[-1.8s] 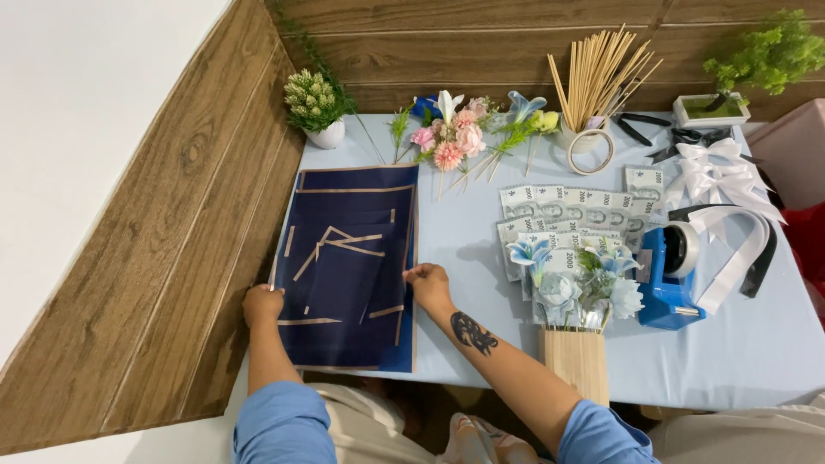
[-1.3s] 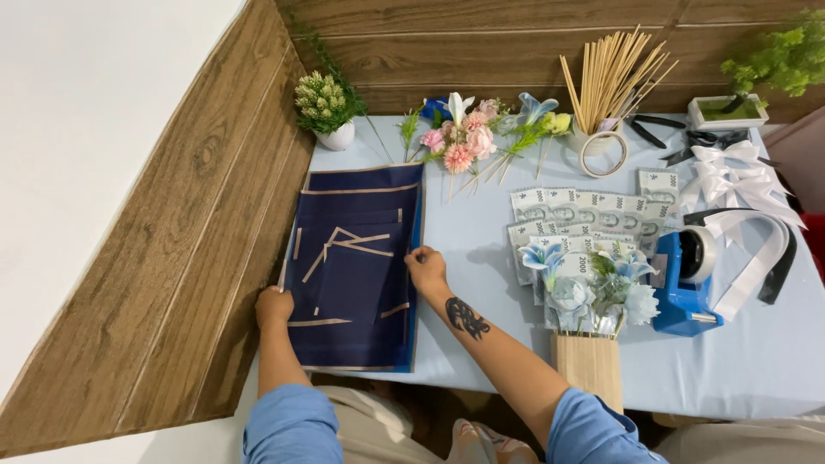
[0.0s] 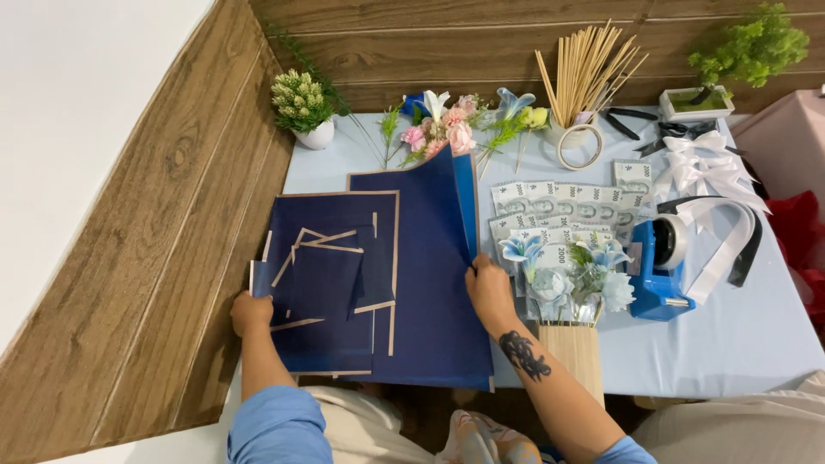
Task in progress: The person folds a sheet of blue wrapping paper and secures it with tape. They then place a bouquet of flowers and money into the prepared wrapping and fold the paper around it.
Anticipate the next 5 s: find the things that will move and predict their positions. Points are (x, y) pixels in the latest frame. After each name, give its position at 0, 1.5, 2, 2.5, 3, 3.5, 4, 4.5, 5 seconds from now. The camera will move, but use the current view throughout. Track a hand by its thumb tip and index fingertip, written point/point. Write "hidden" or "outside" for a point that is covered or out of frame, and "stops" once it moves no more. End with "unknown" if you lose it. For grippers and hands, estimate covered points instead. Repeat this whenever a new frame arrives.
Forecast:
large blue wrapping sheet with gold border: (419, 273) (421, 279) (422, 274) (423, 269) (434, 277) (518, 299) (519, 300) (516, 301) (450, 288)
large blue wrapping sheet with gold border: (464, 213) hidden hidden hidden hidden (528, 287) (535, 293) (545, 294) (554, 296)
money and blue flower bouquet: (566, 273) (547, 49) (526, 24) (523, 29) (520, 45) stops
left hand: (268, 298)/(257, 299) (485, 365)/(482, 343) unknown
right hand: (473, 272)/(475, 268) (544, 151)/(558, 153) (516, 105)/(527, 87) (518, 116)/(531, 102) (502, 216)/(515, 234) (570, 278)/(575, 267) (579, 289)/(594, 275) (580, 292)/(589, 286) (595, 276)/(598, 270)

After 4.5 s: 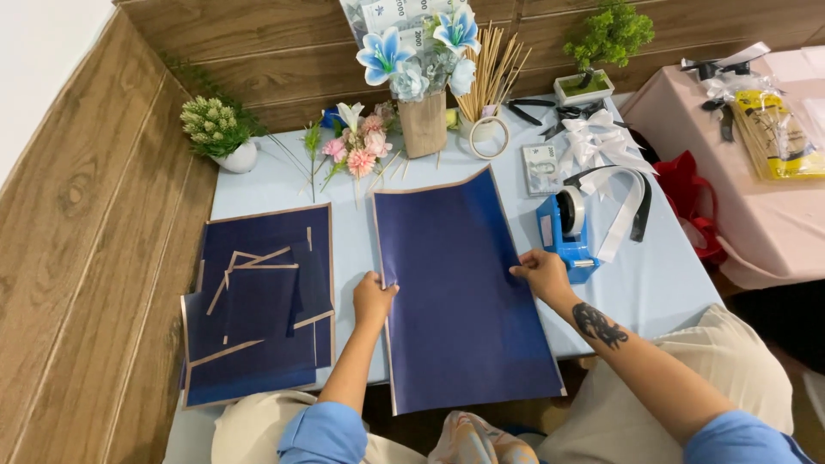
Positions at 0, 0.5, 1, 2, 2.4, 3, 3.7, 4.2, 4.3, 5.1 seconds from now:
large blue wrapping sheet with gold border: (456, 290) (392, 288) (391, 296) (394, 287) (388, 291) (393, 280) (389, 281) (373, 285) (372, 285) (379, 281)
large blue wrapping sheet with gold border: (478, 279) (488, 279) (496, 277) (491, 280) (491, 280) (493, 268) (487, 268) (487, 268) (486, 268) (498, 265)
blue tape dispenser: (566, 236) (566, 236) (566, 236) (558, 232) (562, 235) (600, 244) stops
left hand: (394, 287)/(380, 281) (324, 276)/(321, 276) (333, 285)/(329, 289) (479, 359)/(461, 312) (492, 396)/(473, 326) (477, 378)/(480, 329) (476, 360)/(455, 310) (458, 358)/(439, 311) (457, 358)/(438, 311) (475, 351)/(457, 309)
right hand: (512, 271)/(519, 265) (522, 254)/(525, 248) (511, 264)/(515, 236) (535, 234)/(570, 199) (551, 240)/(589, 197) (496, 284)/(504, 246) (496, 295)/(502, 254) (495, 295)/(501, 254) (493, 294)/(500, 254) (468, 325)/(461, 290)

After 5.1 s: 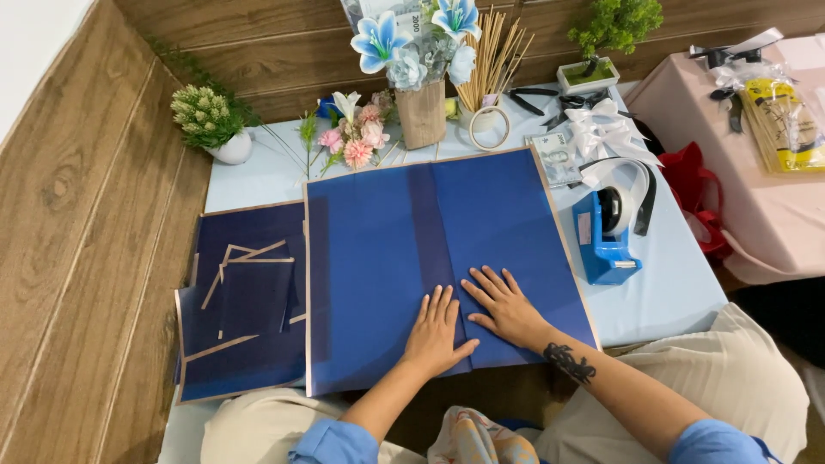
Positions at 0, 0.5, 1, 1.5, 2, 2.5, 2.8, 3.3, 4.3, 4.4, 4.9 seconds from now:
large blue wrapping sheet with gold border: (378, 273) (379, 272) (378, 272) (378, 273) (379, 273) (377, 273) (379, 274) (379, 271) (397, 270) (397, 270) (404, 268)
left hand: (475, 344)/(457, 302) (476, 345)/(456, 296) (464, 331)/(455, 296) (465, 332)/(456, 296) (466, 329)/(456, 292) (450, 310)/(437, 279) (343, 332)/(316, 326) (317, 359)/(300, 347) (433, 330)/(421, 308) (436, 333)/(418, 304) (436, 339)/(427, 316)
right hand: (468, 318)/(461, 283) (462, 315)/(456, 283) (462, 313)/(454, 284) (603, 231)/(612, 218) (636, 253)/(631, 257) (628, 250)/(627, 258) (589, 258)/(595, 249) (460, 349)/(452, 318) stops

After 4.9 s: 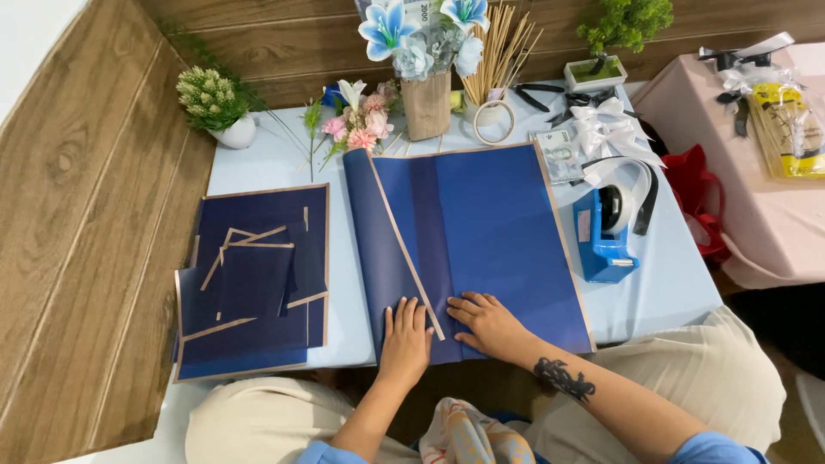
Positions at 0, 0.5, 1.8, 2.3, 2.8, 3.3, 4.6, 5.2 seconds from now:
piece of clear tape: hidden hidden hidden hidden hidden (626, 255) (607, 282) (423, 272)
right hand: (457, 337)/(447, 308) (458, 336)/(446, 307) (457, 337)/(446, 308) (462, 331)/(449, 303) (638, 250)/(629, 253) (627, 249)/(628, 254) (607, 278)/(613, 283) (428, 268)/(427, 272)

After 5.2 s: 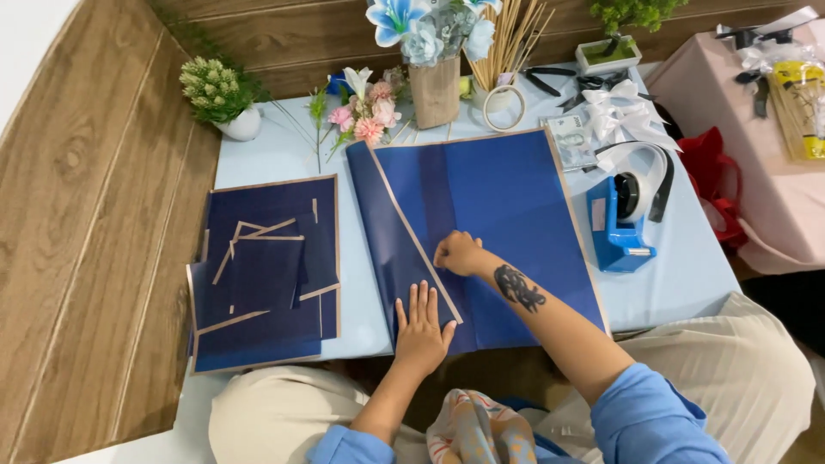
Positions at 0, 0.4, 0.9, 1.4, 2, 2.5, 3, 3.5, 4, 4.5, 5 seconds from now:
large blue wrapping sheet with gold border: (507, 237) (507, 237) (507, 237) (507, 237) (505, 242) (480, 245) stops
right hand: (439, 260)/(438, 264) (431, 260)/(427, 263) (427, 262)/(431, 251) (508, 256)/(532, 246) (590, 303)/(598, 311) (480, 300)/(490, 305) (468, 301)/(473, 300) (468, 306)/(474, 300) (469, 306)/(474, 299) (470, 307)/(476, 302) (544, 281)/(548, 276)

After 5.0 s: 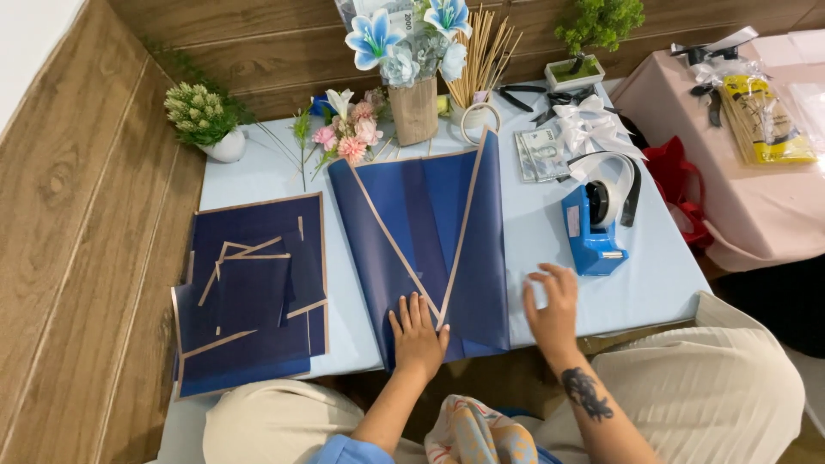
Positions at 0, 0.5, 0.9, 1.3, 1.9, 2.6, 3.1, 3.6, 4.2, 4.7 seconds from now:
piece of clear tape: hidden hidden (616, 251) (620, 247) (622, 262) (471, 246) (473, 250) (461, 257) (458, 262) (455, 263)
right hand: (529, 284)/(533, 279) (625, 246)/(620, 249) (625, 246)/(619, 249) (623, 246)/(630, 252) (623, 260)/(626, 268) (472, 287)/(473, 244) (471, 294)/(473, 248) (464, 255)/(464, 257) (459, 260)/(458, 266) (453, 264)/(463, 254)

